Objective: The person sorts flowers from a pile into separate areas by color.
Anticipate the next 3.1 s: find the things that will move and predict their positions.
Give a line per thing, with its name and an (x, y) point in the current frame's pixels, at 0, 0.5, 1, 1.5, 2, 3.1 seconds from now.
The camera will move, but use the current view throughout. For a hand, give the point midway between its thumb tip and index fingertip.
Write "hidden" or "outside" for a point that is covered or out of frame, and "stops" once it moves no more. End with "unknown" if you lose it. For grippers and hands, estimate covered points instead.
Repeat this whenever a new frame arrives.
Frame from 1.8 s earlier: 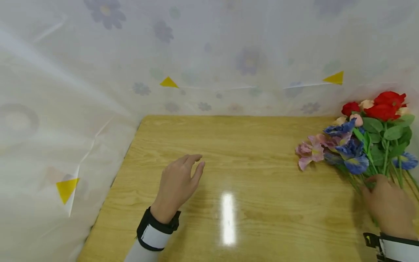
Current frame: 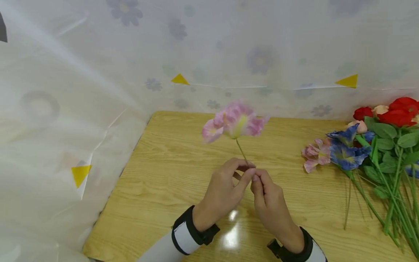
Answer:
pink iris flower: (236, 125) (178, 109) (148, 127) (151, 144) (152, 147) (152, 148)
pink iris flower: (318, 154) (318, 154) (318, 154) (318, 154) (319, 154) (335, 147)
left hand: (256, 170) (196, 144) (153, 158) (145, 169) (145, 170) (142, 170)
right hand: (252, 178) (273, 175) (367, 180) (355, 179) (352, 178) (359, 165)

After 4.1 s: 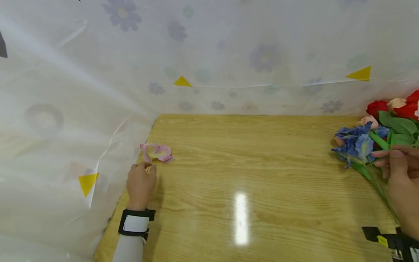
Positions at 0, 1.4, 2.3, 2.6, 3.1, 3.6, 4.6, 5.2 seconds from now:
pink iris flower: hidden (252, 122) (146, 139) (144, 139) (140, 138) (140, 134) (146, 125) (164, 134)
blue iris flower: (358, 148) (358, 148) (358, 148) (358, 148) (384, 129) (379, 126) (374, 130) (365, 134)
left hand: (155, 166) (229, 177) (144, 181) (143, 182) (143, 181) (143, 176) (140, 168) (151, 175)

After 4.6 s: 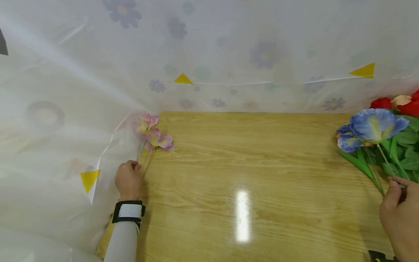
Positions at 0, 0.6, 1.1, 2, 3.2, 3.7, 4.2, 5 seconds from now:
pink iris flower: (147, 124) (163, 133) (168, 132) stops
blue iris flower: (376, 127) (367, 132) (363, 128) (262, 134) (181, 145) (186, 144) (169, 131) (188, 140)
blue iris flower: (349, 139) (349, 139) (349, 139) (349, 139) (349, 139) (349, 139) (349, 139) (366, 126)
left hand: (141, 166) (152, 173) (163, 165) (277, 184) (179, 173) (184, 171) (173, 160) (184, 170)
right hand: (403, 181) (397, 183) (370, 181) (271, 195) unknown

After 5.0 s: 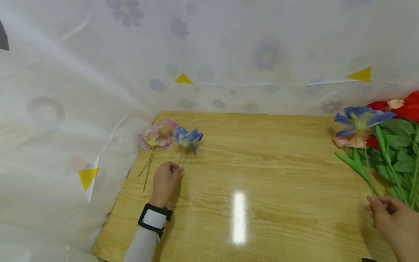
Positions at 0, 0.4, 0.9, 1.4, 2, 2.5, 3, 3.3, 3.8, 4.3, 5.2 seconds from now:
blue iris flower: (361, 122) (375, 94) (349, 85) (297, 102) (275, 107) (208, 102) (178, 113) (180, 121) (179, 129) stops
pink tulip with green leaves: (384, 151) (384, 151) (384, 151) (384, 151) (384, 151) (384, 151) (384, 151) (349, 150) (356, 144) (334, 131) (265, 148)
left hand: (183, 169) (188, 166) (201, 159) (275, 171) (274, 176) (219, 157) (186, 155) (184, 160) (186, 164) (188, 159) (276, 191)
right hand: (379, 199) (364, 191) (333, 189) (290, 200) (282, 201) (361, 191) (388, 209) (387, 210) (376, 200) (347, 190) (277, 202)

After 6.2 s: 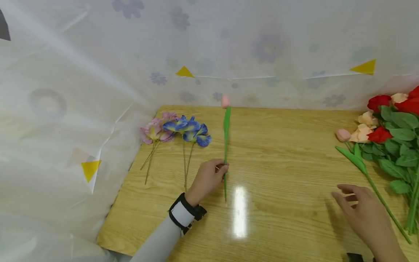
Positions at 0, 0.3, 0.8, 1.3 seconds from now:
pink tulip with green leaves: (227, 142) (221, 145) (220, 149) (222, 149)
left hand: (232, 168) (224, 170) (220, 173) (220, 171)
right hand: (336, 190) (378, 196) (374, 209) unknown

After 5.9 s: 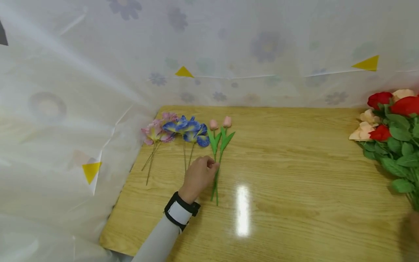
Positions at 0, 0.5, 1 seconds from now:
left hand: (219, 165) (219, 165) (234, 168)

